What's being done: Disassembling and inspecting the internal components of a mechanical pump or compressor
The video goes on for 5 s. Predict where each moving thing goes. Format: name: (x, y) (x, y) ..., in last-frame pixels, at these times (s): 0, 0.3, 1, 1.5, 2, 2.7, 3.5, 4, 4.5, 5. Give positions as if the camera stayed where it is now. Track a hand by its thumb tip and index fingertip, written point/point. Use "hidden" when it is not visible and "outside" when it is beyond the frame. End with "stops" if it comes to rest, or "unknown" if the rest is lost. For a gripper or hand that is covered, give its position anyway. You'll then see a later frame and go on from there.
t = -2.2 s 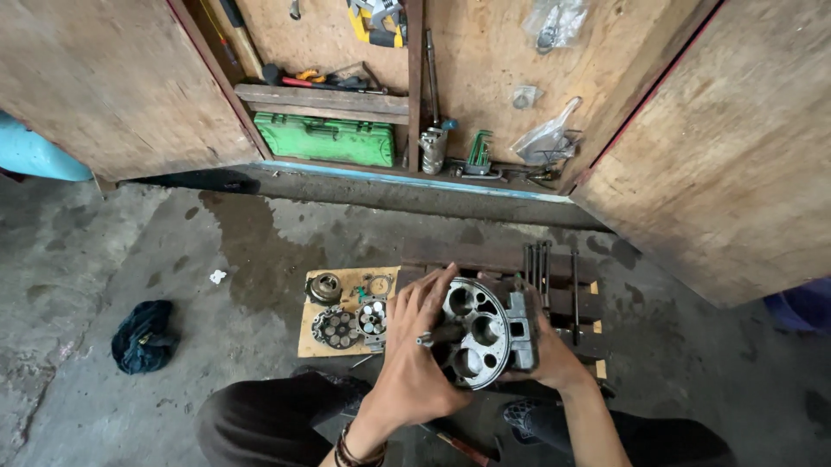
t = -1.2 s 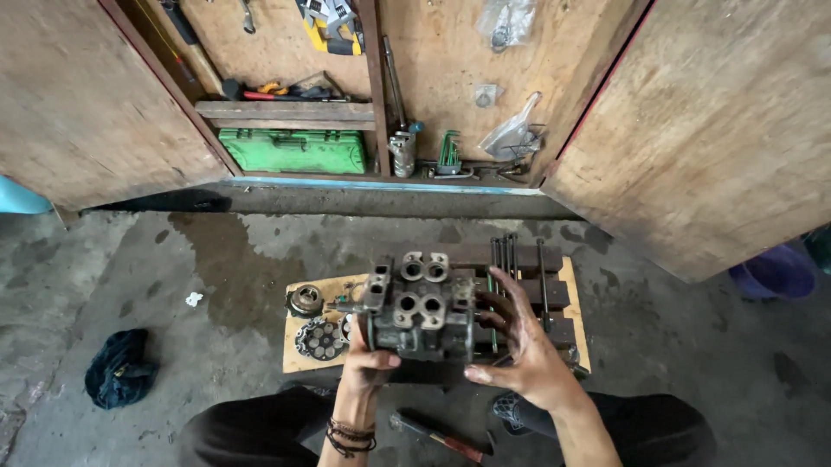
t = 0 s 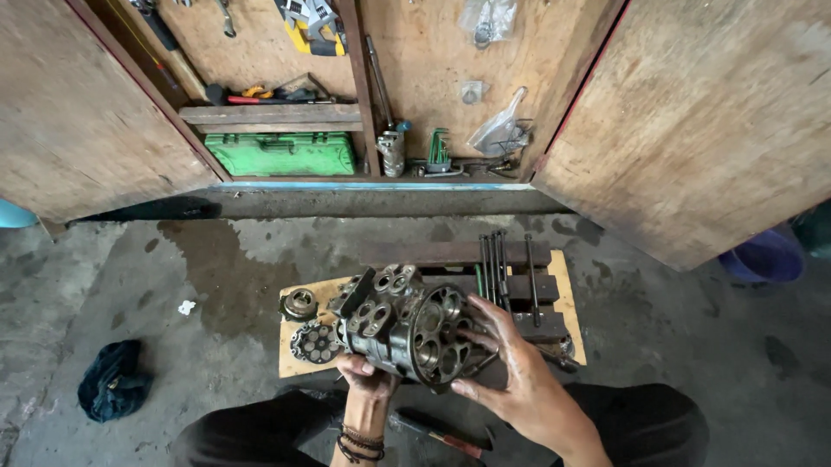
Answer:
grey metal compressor body with shaft: (405, 326) (403, 325) (397, 323) (394, 323) (399, 316) (424, 308) (437, 300) stops
left hand: (373, 370)/(384, 317) (368, 369)/(380, 318) (359, 358)/(372, 316) (357, 357)/(371, 312) (365, 355)/(373, 321) (392, 331)/(390, 316) (399, 305)/(409, 303) (384, 293)/(401, 303) (359, 288)/(389, 296) (348, 291)/(350, 317)
right hand: (456, 393)/(468, 297) (466, 376)/(476, 308) (456, 311)/(456, 297) (453, 309)/(453, 295) (445, 333)/(454, 287) (450, 345)/(465, 289) (459, 325)/(481, 292) (463, 322)/(479, 287) stops

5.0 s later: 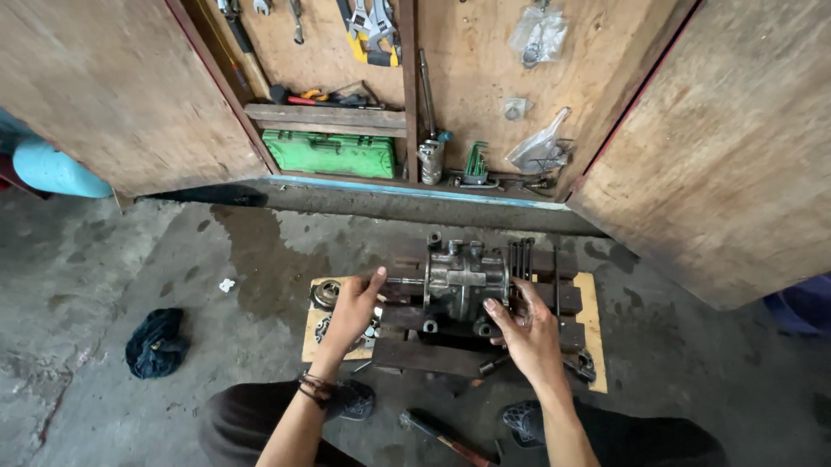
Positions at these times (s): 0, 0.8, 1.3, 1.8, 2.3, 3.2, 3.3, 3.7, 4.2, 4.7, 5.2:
left hand: (382, 272)/(382, 298) (415, 291)/(416, 279) (421, 281)/(405, 286) (381, 283)/(387, 277) (391, 290)/(390, 271) (393, 279)/(382, 299) (392, 278)/(391, 291) (391, 273)/(378, 286) (397, 289)/(403, 274) (407, 286)/(414, 269) (414, 283)/(413, 274)

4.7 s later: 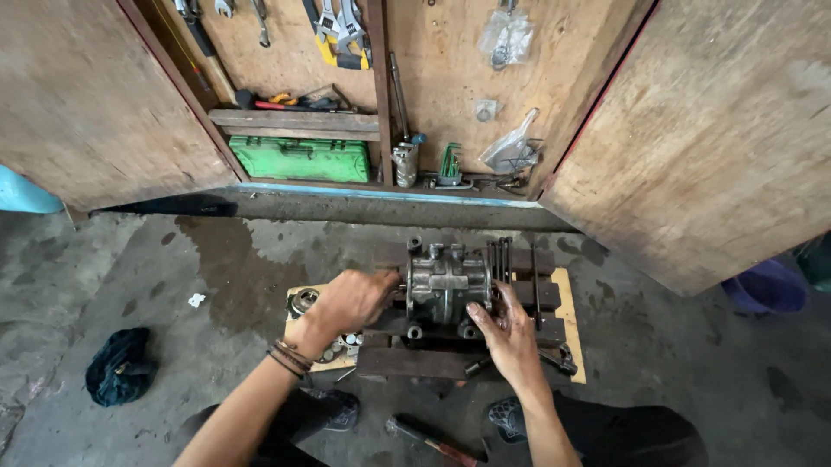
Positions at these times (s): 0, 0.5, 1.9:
left hand: (386, 292)/(393, 274) (394, 288)/(392, 279) (380, 281)/(371, 303)

